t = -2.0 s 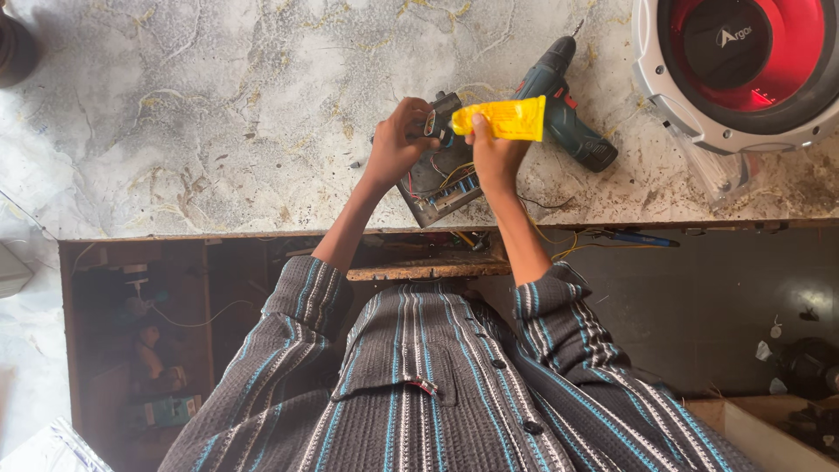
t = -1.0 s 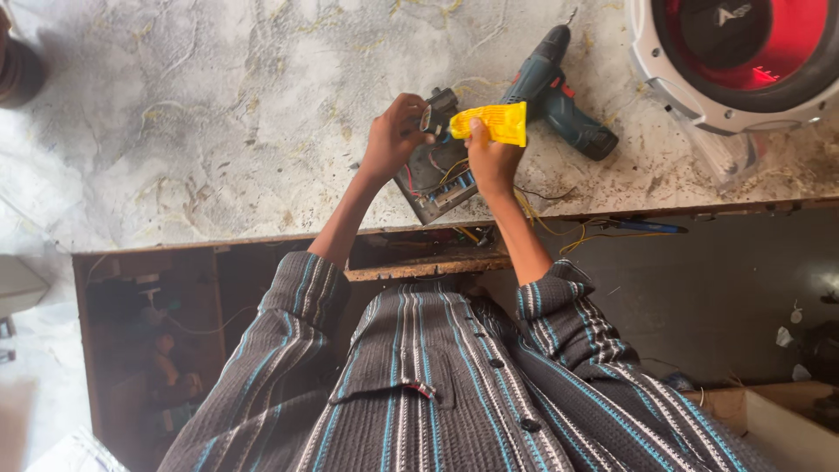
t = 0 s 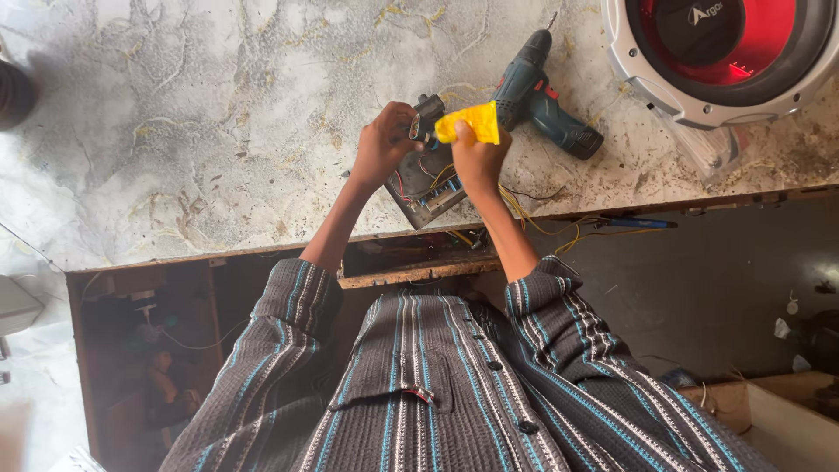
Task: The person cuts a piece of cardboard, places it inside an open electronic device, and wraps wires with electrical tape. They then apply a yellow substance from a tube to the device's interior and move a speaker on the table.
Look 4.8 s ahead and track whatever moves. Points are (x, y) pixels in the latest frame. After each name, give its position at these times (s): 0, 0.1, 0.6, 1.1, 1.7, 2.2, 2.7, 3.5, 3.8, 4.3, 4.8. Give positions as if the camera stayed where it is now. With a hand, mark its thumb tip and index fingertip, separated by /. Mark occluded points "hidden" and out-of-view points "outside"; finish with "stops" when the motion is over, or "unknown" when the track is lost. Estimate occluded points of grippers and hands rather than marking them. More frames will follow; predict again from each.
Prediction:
yellow glue tube: (469, 125) (475, 119) (559, 144) (600, 172) (601, 171) (614, 164) (618, 165) (614, 166) (587, 158) (613, 180) (616, 181)
small blue electronic component: (422, 131) (423, 130) (439, 141) hidden hidden hidden hidden (432, 140) hidden hidden hidden
left hand: (418, 146)/(411, 114) (418, 146)/(411, 114) (440, 157)/(450, 131) (441, 153)/(458, 135) (441, 145)/(452, 146) (435, 155)/(450, 153) (427, 153)/(439, 150) (423, 117)/(429, 113) (438, 146)/(445, 142) (435, 151)/(438, 145) (431, 153)/(439, 144)
right hand: (462, 118)/(460, 119) (463, 117)/(463, 118) (532, 134)/(535, 130) (568, 159)/(570, 154) (568, 159)/(569, 152) (581, 151)/(584, 145) (587, 150)/(591, 144) (577, 152)/(575, 146) (549, 153)/(547, 146) (574, 169)/(573, 164) (577, 173)/(575, 167)

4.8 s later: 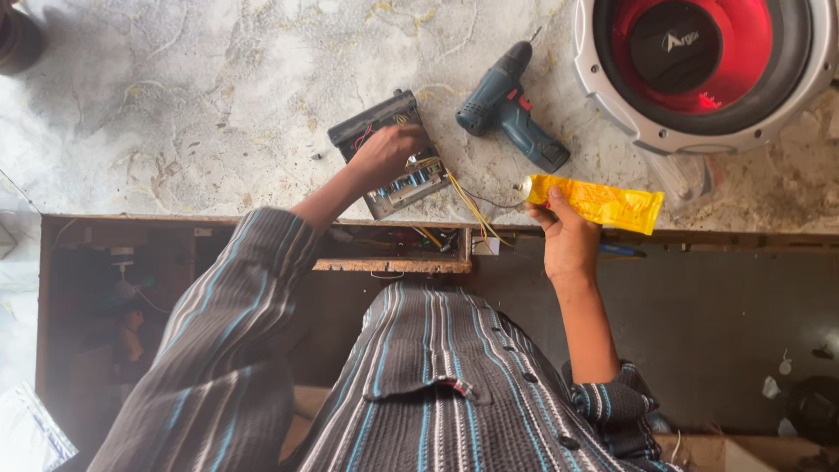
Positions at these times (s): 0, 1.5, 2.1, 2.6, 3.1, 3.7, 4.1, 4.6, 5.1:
yellow glue tube: (594, 202) (266, 101) (266, 101) (266, 101) (240, 88) (243, 90) (326, 185) (357, 351) (343, 321)
small blue electronic component: hidden (403, 147) (399, 151) (398, 149) (403, 151) (416, 149) (413, 152) (409, 157) (418, 156)
left hand: (418, 157)/(426, 149) (430, 185)/(424, 166) (426, 184)/(421, 165) (424, 181)/(420, 167) (427, 180)/(424, 165) (433, 181)/(435, 166) (428, 198)/(432, 180) (460, 190)/(441, 181) (456, 196)/(440, 180)
right hand: (556, 190)/(555, 183) (322, 149)/(324, 146) (326, 153)/(327, 148) (322, 144)/(322, 139) (293, 124)/(282, 99) (268, 132)/(264, 115) (388, 217)/(380, 203) (389, 364)/(388, 350) (361, 311)/(362, 289)

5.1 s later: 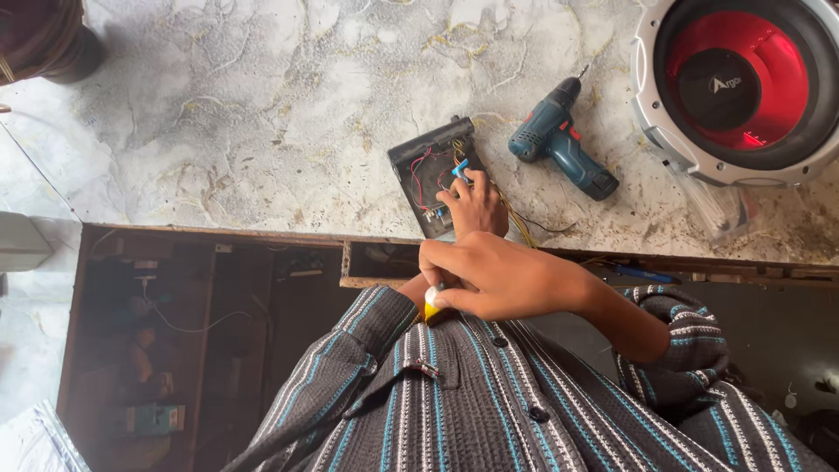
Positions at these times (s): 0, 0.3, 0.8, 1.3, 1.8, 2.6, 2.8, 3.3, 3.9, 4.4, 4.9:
yellow glue tube: (431, 305) (416, 296) (406, 300) (406, 300) (408, 295) (448, 277) (536, 247) (551, 202) (537, 202) stops
left hand: (492, 209)/(477, 194) (489, 208)/(477, 192) (486, 209)/(477, 191) (488, 208)/(480, 189) (488, 208)/(478, 188) (477, 200)/(471, 179) (485, 213)/(473, 191) (465, 177)/(460, 182) (460, 177)/(462, 175) (490, 138)/(487, 119) (461, 185)/(457, 175)
right hand: (444, 299)/(442, 279) (422, 282)/(425, 272) (407, 301)/(419, 288) (420, 303)/(413, 291) (422, 298)/(411, 291) (459, 254)/(442, 257) (541, 196)/(525, 213) (488, 174)/(484, 169) (470, 176)/(470, 165) stops

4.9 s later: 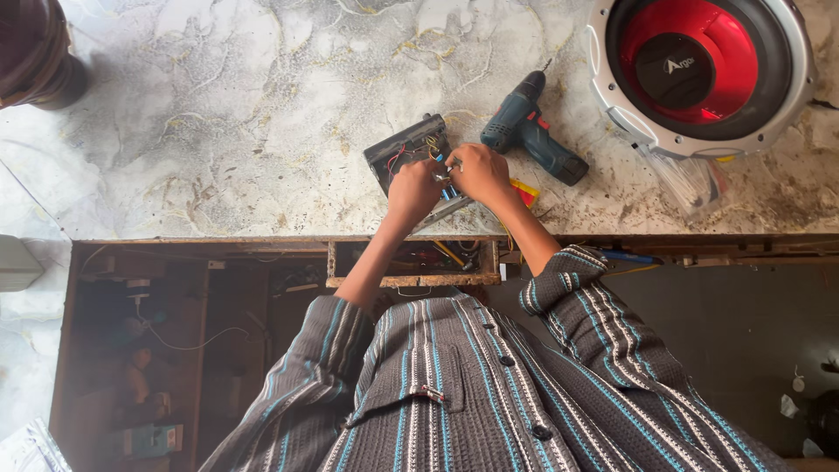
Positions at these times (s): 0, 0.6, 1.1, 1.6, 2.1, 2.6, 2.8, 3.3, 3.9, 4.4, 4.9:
yellow glue tube: (522, 193) hidden hidden hidden (491, 193) (505, 209) (509, 207) (506, 210) (437, 266) (432, 258) hidden
wooden drawer: (414, 264) (414, 264) (414, 264) (414, 264) (414, 264) (414, 264) (414, 264) (414, 264) (416, 265) (419, 270) (428, 250)
left hand: (444, 182)/(440, 173) (438, 175)/(426, 169) (437, 171)/(428, 159) (439, 159)/(426, 157) (440, 165)/(427, 168) (438, 164)/(424, 163) (438, 164)/(424, 163) (416, 155)/(408, 158) (425, 293)/(416, 267) (399, 287)/(392, 234) (397, 250)/(391, 233)
right hand: (456, 171)/(451, 164) (453, 171)/(453, 162) (450, 169)/(458, 161) (448, 166)/(459, 164) (449, 172)/(463, 165) (464, 161)/(464, 158) (472, 154)/(472, 151) (516, 154)/(517, 159) (469, 255)/(483, 253) (478, 284)/(469, 243) (477, 244)/(477, 227)

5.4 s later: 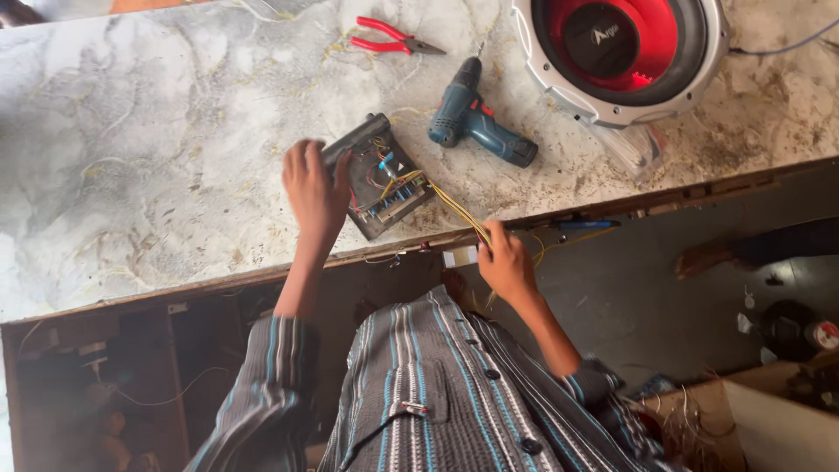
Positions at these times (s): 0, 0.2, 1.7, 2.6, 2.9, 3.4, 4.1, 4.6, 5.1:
left hand: (344, 165)/(324, 147) (375, 143)/(350, 109) (404, 163)/(371, 104) (392, 161)/(367, 101) (403, 171)/(372, 109) (287, 137)/(280, 130) (349, 215)/(335, 205) (337, 215)/(333, 208) (336, 186)/(327, 190)
right hand: (480, 245)/(484, 225) (480, 257)/(487, 235) (482, 245)/(493, 228) (500, 250)/(504, 238) (495, 252)/(500, 240) (493, 255)/(506, 236) (429, 203)/(416, 172) (432, 197)/(401, 174) (430, 211)/(430, 194)

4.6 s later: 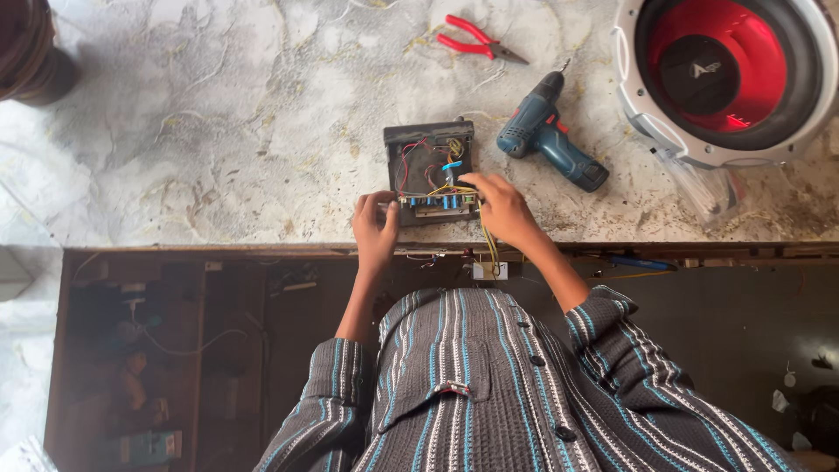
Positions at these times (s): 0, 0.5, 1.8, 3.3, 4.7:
open black electronic device with wires: (433, 173) (434, 172) (434, 168) (415, 140) (310, 128)
left hand: (393, 205)/(391, 197) (394, 177)/(384, 179) (396, 212)/(387, 212) (356, 157)/(348, 161) (288, 174)/(293, 168)
right hand: (489, 204)/(464, 177) (483, 218)/(486, 201) (484, 223)/(485, 209) (468, 243)/(468, 222) (501, 215)/(499, 209)

